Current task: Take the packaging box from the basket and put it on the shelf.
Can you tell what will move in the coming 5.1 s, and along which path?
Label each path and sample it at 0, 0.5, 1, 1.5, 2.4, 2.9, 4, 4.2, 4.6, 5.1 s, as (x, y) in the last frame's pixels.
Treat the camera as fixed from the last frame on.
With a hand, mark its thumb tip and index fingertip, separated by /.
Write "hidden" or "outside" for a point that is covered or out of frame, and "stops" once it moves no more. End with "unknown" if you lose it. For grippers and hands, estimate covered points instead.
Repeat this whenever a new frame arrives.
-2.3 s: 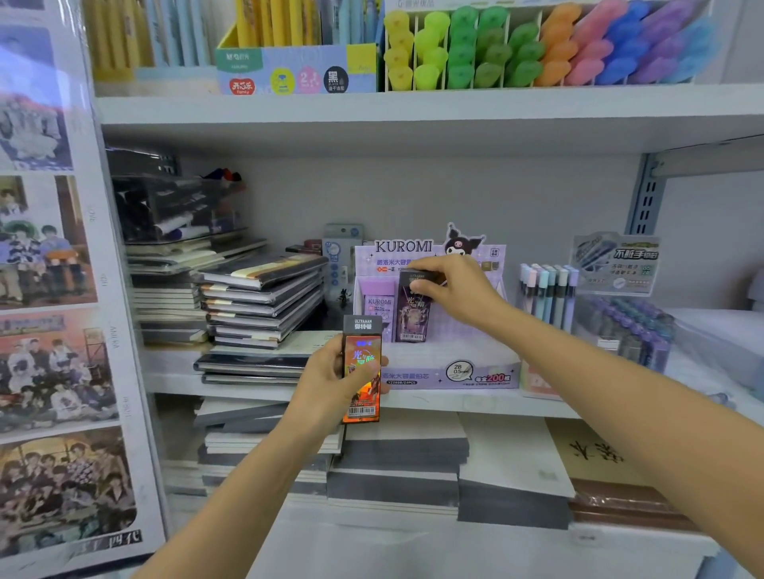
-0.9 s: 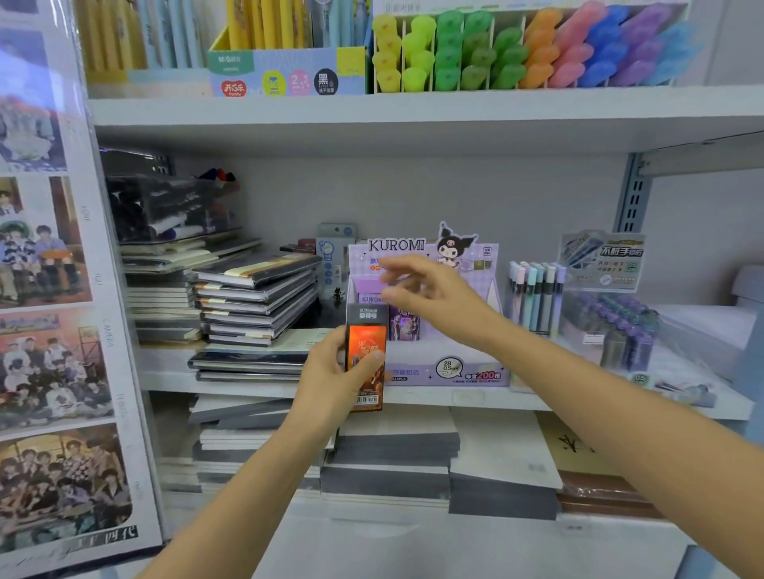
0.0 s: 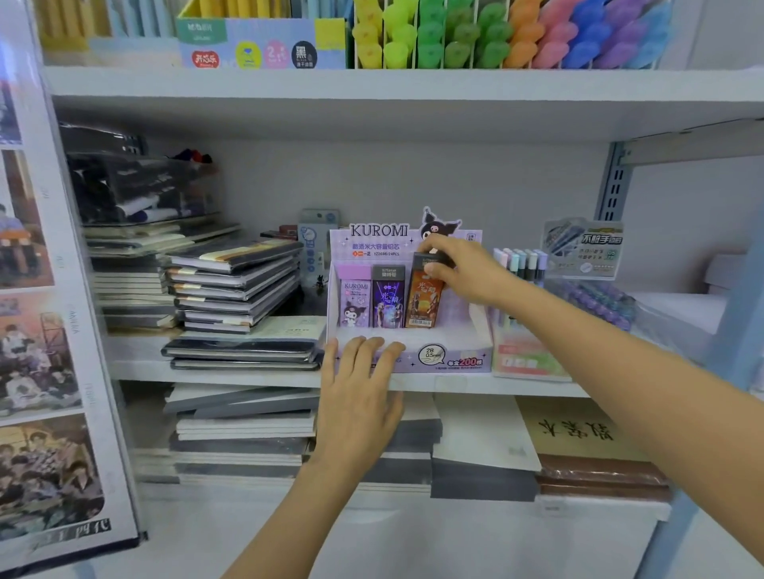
left hand: (393, 395)/(395, 351) (391, 396)/(394, 351) (390, 397)/(394, 351) (390, 397)/(396, 351) outside outside outside outside outside outside
right hand: (426, 264)/(417, 257) (420, 261)/(410, 252) (424, 262)/(415, 252) (419, 275)/(413, 265) outside outside outside outside outside outside

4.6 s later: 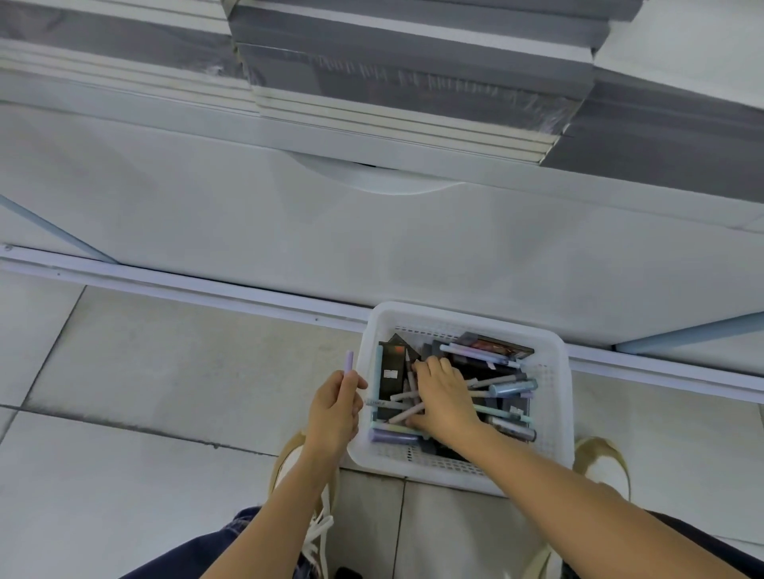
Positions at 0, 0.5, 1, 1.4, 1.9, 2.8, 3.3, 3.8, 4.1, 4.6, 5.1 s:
pale pink pen: (408, 413) (407, 422) (453, 345) (432, 349) (433, 348) (531, 278) hidden hidden hidden hidden hidden
gray pen: hidden hidden (458, 332) (424, 347) (408, 354) (447, 236) hidden hidden hidden hidden hidden
lilac pen: (349, 365) (353, 366) (364, 361) (411, 378) (395, 361) (420, 278) hidden hidden hidden hidden hidden
left hand: (352, 372)/(366, 390) (355, 373)/(371, 390) (368, 371)/(383, 385) (443, 390)/(436, 385) (415, 384)/(412, 406) (505, 299)/(494, 295) unknown
right hand: (401, 415)/(412, 364) (407, 421)/(408, 396) (442, 352)/(447, 356) (418, 364)/(406, 371) (415, 361)/(405, 356) (519, 278)/(499, 268) unknown

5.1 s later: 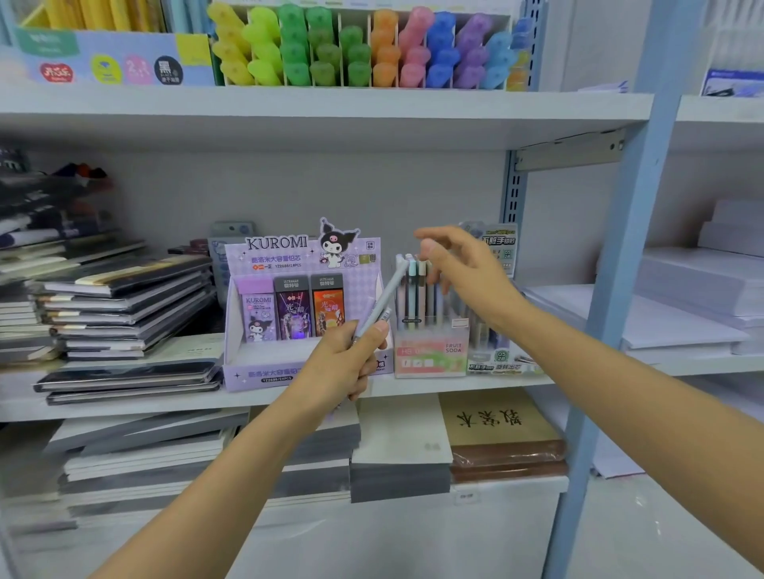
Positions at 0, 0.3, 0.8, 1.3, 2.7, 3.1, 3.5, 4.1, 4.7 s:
gray pen: (382, 301) (380, 308) (387, 318) (434, 290) (436, 294) hidden hidden hidden hidden
gray pen: (365, 319) (359, 321) (341, 306) (387, 311) (394, 308) (408, 306) (455, 262) (455, 291) (451, 287)
lilac pen: hidden (349, 311) (333, 306) (378, 307) (377, 315) (394, 310) stops
gray pen: hidden hidden (328, 302) (373, 305) (371, 317) (382, 315) (380, 321) (376, 316) (374, 318)
left hand: (384, 322)/(383, 347) (388, 339)/(371, 343) (381, 302)/(370, 312) (386, 321)/(404, 323) (389, 321)/(405, 333) (401, 317)/(419, 330) (397, 321)/(412, 332) (389, 321)/(400, 346) (384, 321)/(400, 347)
right hand: (423, 245)/(414, 237) (419, 267)/(413, 262) (401, 312)/(395, 313) (457, 228)/(449, 231) (436, 264)/(438, 262) (417, 276)/(406, 268) (492, 210)/(487, 210) (461, 254)/(457, 251) (455, 249)/(456, 244)

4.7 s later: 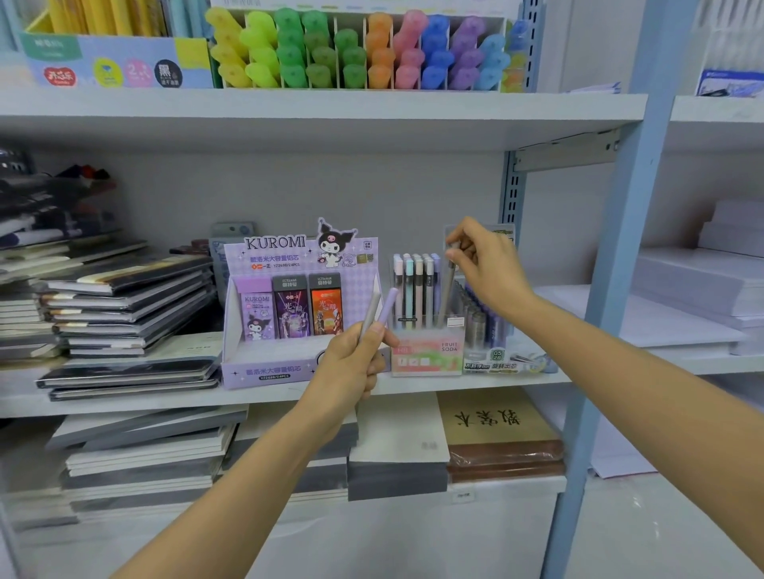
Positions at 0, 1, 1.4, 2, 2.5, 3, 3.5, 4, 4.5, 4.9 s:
lilac pen: (386, 312) (392, 310) (397, 288) (383, 343) (406, 317) (415, 287) (401, 288) hidden hidden hidden
gray pen: (370, 316) (374, 316) (344, 315) (323, 296) (360, 298) (339, 289) (355, 292) (383, 305) (361, 305) (413, 331)
left hand: (380, 320)/(396, 345) (387, 317)/(401, 340) (368, 316)/(376, 334) (361, 298)/(364, 310) (382, 298)/(395, 312) (342, 306)/(365, 308) (353, 316)/(372, 319) (374, 326)/(380, 339) (360, 301)/(370, 299) (413, 313)/(421, 316)
right hand: (451, 249)/(452, 244) (434, 249)/(431, 233) (422, 255)/(416, 254) (388, 302)/(377, 298) (417, 262)/(408, 266) (432, 248)/(430, 249) (404, 256)/(406, 250) (395, 267)/(387, 265) (410, 318)/(400, 310) (407, 287)/(397, 283)

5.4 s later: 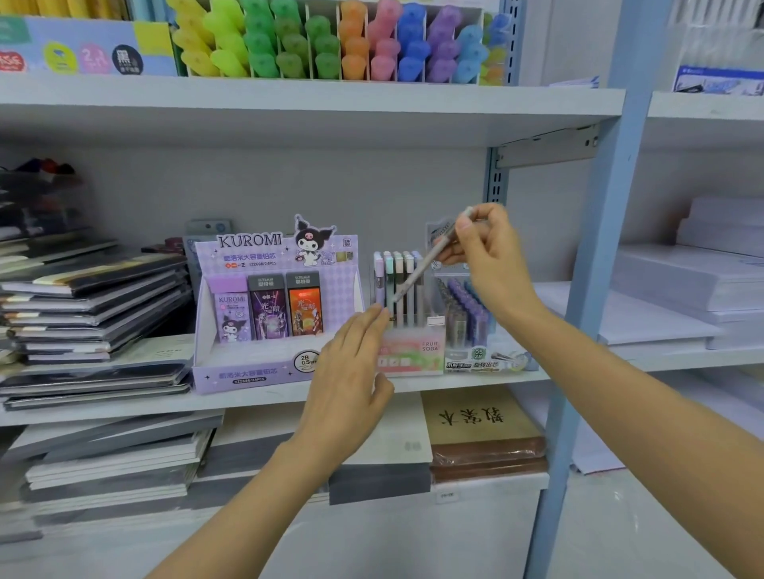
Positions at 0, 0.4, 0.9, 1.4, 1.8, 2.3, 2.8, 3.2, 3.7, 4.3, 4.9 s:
gray pen: (427, 259) (404, 283) (388, 289) hidden hidden hidden hidden hidden hidden hidden hidden
left hand: (379, 371)/(387, 311) (373, 379)/(387, 311) (382, 381)/(388, 313) (317, 557)/(336, 535) outside outside outside outside outside outside outside
right hand: (460, 219)/(458, 224) (412, 259)/(411, 260) (395, 276)/(392, 264) (333, 506)/(330, 517) outside outside outside outside outside outside outside

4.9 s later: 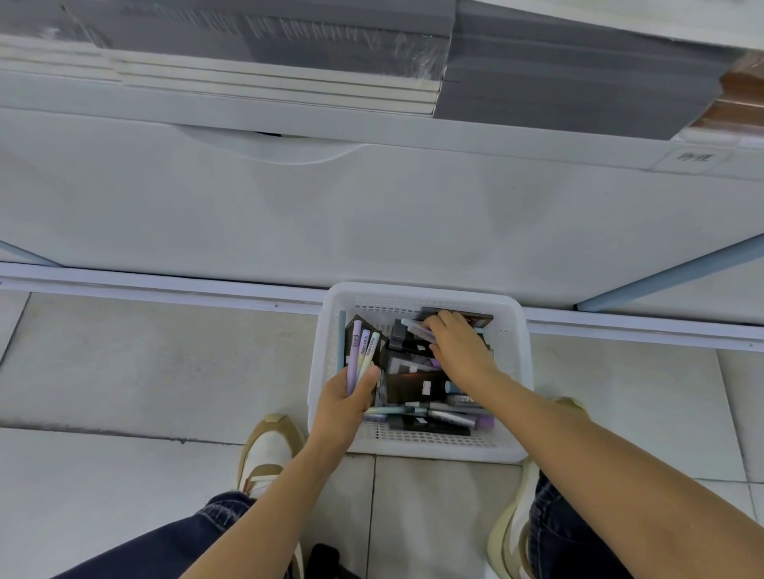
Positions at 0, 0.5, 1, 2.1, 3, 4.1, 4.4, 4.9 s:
bunch of pastel pens: (359, 357) (356, 356) (339, 326) (307, 64) hidden hidden hidden hidden
gray pen: (419, 330) (412, 330) (416, 315) (577, 414) hidden hidden hidden hidden
blue and lilac gradient pen: (419, 333) (408, 335) (408, 310) outside hidden hidden hidden hidden
left hand: (374, 365)/(372, 391) (370, 364)/(369, 388) (354, 335)/(367, 338) (467, 153)/(391, 254) unknown
right hand: (433, 343)/(424, 322) (416, 338)/(413, 323) (393, 303)/(398, 315) (471, 356)/(462, 410) unknown

